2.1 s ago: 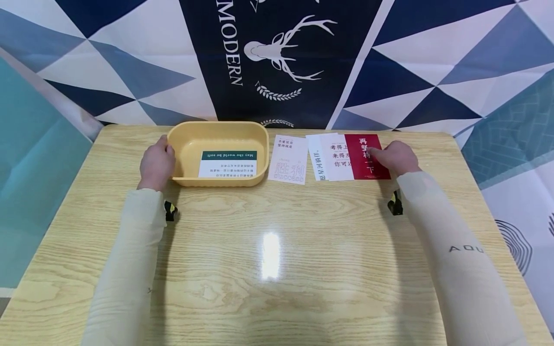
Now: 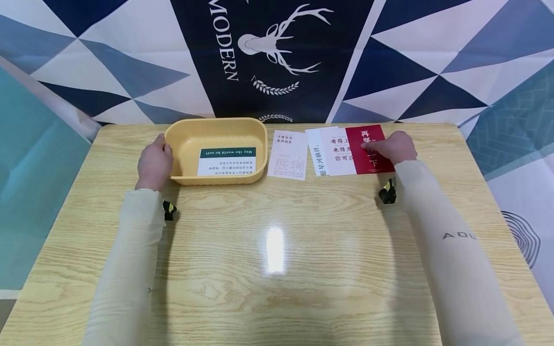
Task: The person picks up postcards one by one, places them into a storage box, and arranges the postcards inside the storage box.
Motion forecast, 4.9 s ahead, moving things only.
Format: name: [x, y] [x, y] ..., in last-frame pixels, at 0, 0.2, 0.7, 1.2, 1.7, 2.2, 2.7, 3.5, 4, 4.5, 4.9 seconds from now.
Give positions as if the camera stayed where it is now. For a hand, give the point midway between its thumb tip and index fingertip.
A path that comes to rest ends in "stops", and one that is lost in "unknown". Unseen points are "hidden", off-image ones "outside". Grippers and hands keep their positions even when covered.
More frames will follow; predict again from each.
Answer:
red postcard with white characters: [370, 150] [371, 150] [376, 148] [380, 146] [378, 146] [373, 145] [369, 145] [363, 149] [357, 150] [349, 150] [341, 149]

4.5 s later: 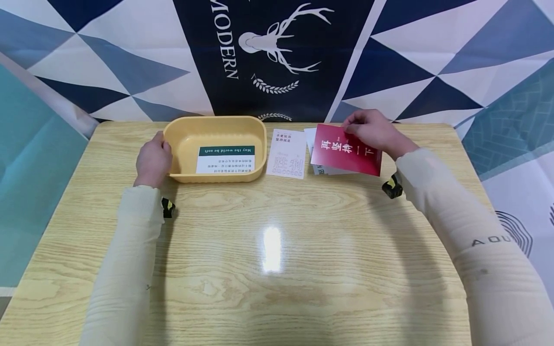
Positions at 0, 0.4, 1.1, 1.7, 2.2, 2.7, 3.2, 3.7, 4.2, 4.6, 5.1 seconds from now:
red postcard with white characters: [347, 149] [339, 148] [333, 148] [325, 148] [321, 147] [317, 146] [313, 147] [307, 146] [302, 147] [299, 147] [295, 147]
right hand: [353, 127] [345, 126] [337, 126] [329, 125] [325, 125] [321, 125] [316, 125] [310, 125] [305, 125] [302, 125] [297, 125]

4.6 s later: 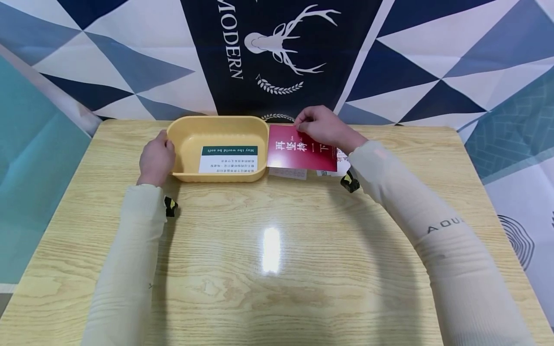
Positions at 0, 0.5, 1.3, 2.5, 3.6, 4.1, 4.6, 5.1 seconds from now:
red postcard with white characters: [302, 148] [299, 148] [292, 147] [281, 146] [267, 145] [263, 145] [259, 145] [255, 145]
right hand: [306, 126] [301, 126] [295, 125] [284, 123] [269, 121] [264, 121] [261, 122] [256, 122]

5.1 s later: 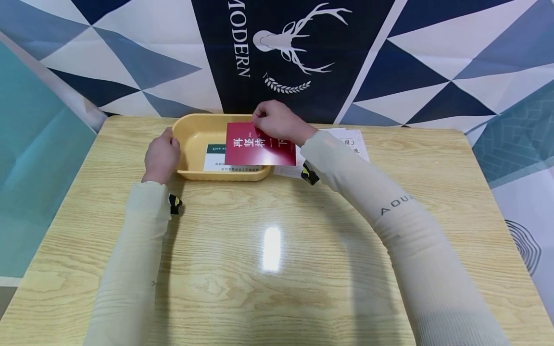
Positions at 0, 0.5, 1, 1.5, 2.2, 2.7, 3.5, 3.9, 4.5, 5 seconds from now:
red postcard with white characters: [261, 144] [256, 145] [251, 146] [248, 145] [240, 144] [235, 146] [230, 148] [231, 148] [232, 152] [232, 157]
right hand: [262, 121] [257, 122] [254, 123] [250, 122] [243, 121] [239, 123] [234, 126] [235, 127] [237, 133] [238, 140]

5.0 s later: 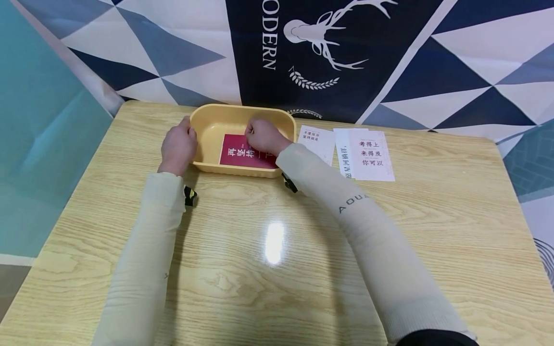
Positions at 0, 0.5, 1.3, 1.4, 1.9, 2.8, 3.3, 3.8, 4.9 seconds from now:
right hand: [256, 136] [255, 137] [255, 137] [255, 137] [254, 136] [268, 126] [294, 114] [337, 118] [397, 134]

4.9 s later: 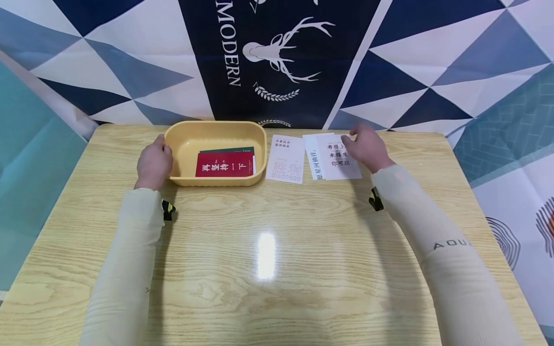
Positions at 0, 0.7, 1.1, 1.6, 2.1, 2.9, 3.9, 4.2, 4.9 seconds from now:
white postcard with large red characters: [338, 156] [338, 156] [338, 155] [339, 155] [340, 158] [343, 156] [332, 155] [325, 153] [312, 154]
right hand: [356, 135] [356, 155] [353, 155] [351, 156] [352, 156] [366, 144] [349, 135] [340, 134] [326, 134]

